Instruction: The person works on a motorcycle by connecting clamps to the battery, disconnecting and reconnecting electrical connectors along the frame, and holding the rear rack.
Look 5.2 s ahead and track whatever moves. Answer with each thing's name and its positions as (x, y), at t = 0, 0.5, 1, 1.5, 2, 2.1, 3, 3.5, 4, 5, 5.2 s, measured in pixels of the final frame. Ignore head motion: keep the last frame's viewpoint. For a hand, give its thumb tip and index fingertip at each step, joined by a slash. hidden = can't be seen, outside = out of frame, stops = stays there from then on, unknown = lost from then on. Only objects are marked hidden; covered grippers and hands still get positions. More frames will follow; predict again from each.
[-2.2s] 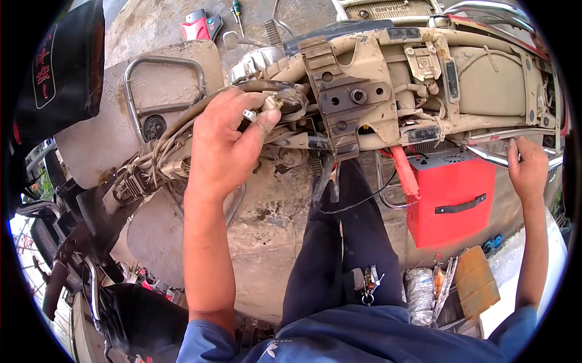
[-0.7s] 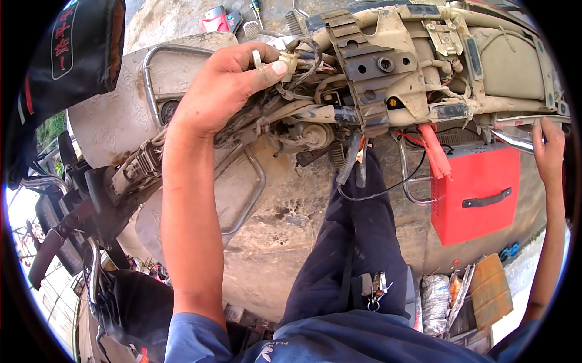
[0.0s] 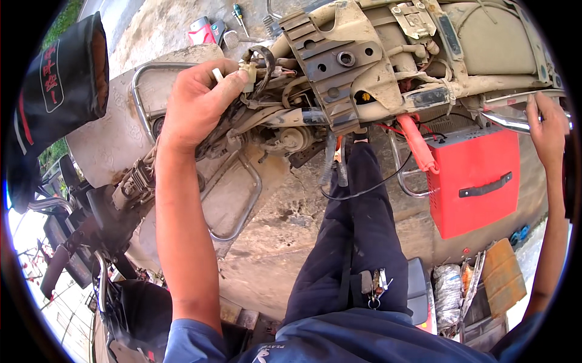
white plastic wiring connector: (246, 74) (248, 80) (265, 76) (268, 89) (269, 91) (269, 91) (269, 91) (269, 91) (269, 91) hidden hidden
left hand: (245, 77)/(244, 82) (250, 89)/(241, 86) (261, 84)/(254, 82) (280, 126)/(256, 97) (234, 177)/(225, 172) (222, 181)/(216, 181) (231, 106)/(217, 127) (229, 111)/(215, 119) (224, 109)/(215, 93) (215, 102)/(210, 93) (214, 94)/(207, 87)
right hand: (534, 94)/(541, 107) (533, 97)/(541, 110) (532, 99)/(539, 108) (534, 103)/(538, 108) (534, 104)/(541, 113) (533, 104)/(539, 113) (534, 104)/(539, 114) (530, 109)/(538, 119) (529, 114)/(537, 124) (520, 104)/(525, 110) (496, 205)/(503, 195)

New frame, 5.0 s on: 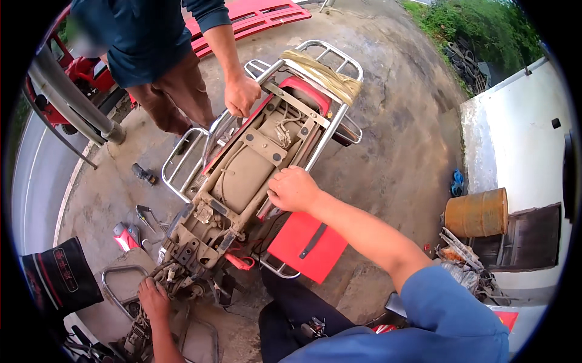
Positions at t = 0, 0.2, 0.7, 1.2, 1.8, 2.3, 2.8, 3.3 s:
left hand: (157, 285)/(153, 282) (155, 282)/(150, 279) (327, 239)/(333, 226) (399, 211)/(404, 219) (423, 185)/(415, 193) (433, 118)/(433, 124) (368, 131)/(366, 133) (346, 88)/(345, 88)
right hand: (273, 193)/(280, 190) (294, 250)/(297, 241) (432, 293)/(431, 260) (483, 236)/(478, 219) (473, 187)/(460, 180) (419, 150)/(417, 145) (432, 153)/(433, 157) (373, 52)/(370, 54)

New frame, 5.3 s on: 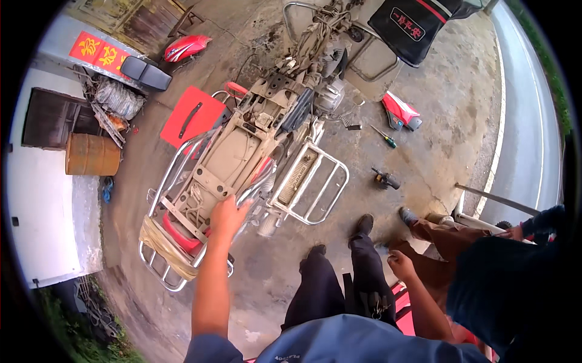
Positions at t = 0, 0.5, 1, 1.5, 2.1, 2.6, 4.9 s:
black cordless impact driver: (386, 180) (385, 175) (415, 165) (420, 164) (418, 167) (423, 168) (432, 155)
left hand: (251, 199)/(236, 203) (218, 215)/(208, 208) (223, 215)/(213, 224) (216, 220)/(211, 227) (221, 225)/(216, 228) (217, 221)/(214, 222) unknown
right hand: (390, 260)/(392, 253) (388, 188)/(391, 170) (416, 168)/(423, 165) (421, 165)/(428, 164) (420, 168)/(428, 167) (428, 164)/(434, 162) (428, 152)/(434, 153)

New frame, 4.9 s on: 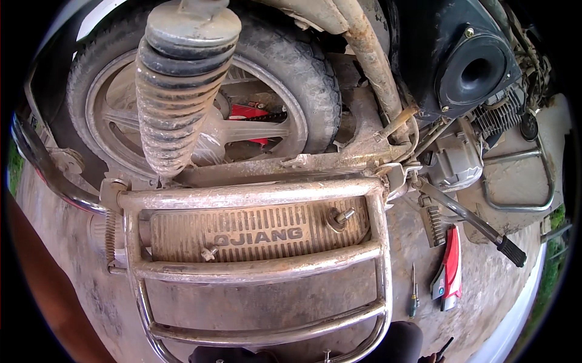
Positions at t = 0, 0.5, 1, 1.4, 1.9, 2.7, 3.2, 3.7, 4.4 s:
black cordless impact driver: (436, 357) (442, 353) hidden hidden hidden (422, 358) (413, 356) (422, 356) (431, 347)
right hand: (436, 351)/(438, 355) (435, 353)/(442, 353) (432, 340)/(439, 339) (442, 331)/(447, 331) (451, 335)/(455, 335) (430, 352)/(434, 355) (423, 351)/(428, 354) (424, 355)/(433, 353) (437, 346)/(440, 347)

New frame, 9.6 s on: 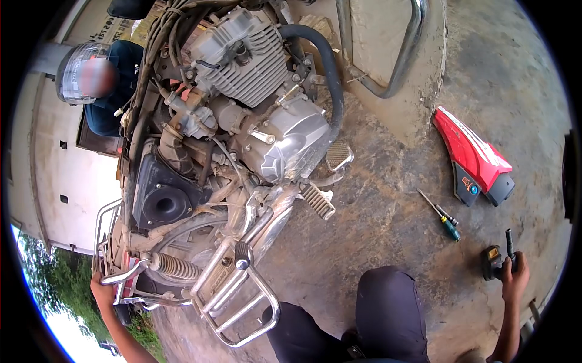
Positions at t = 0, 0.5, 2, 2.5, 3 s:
black cordless impact driver: (501, 261) (502, 259) (501, 264) (500, 260) outside
right hand: (511, 260)/(513, 259) (512, 255)/(514, 256) (511, 254)/(515, 257) (508, 250)/(516, 242) unknown

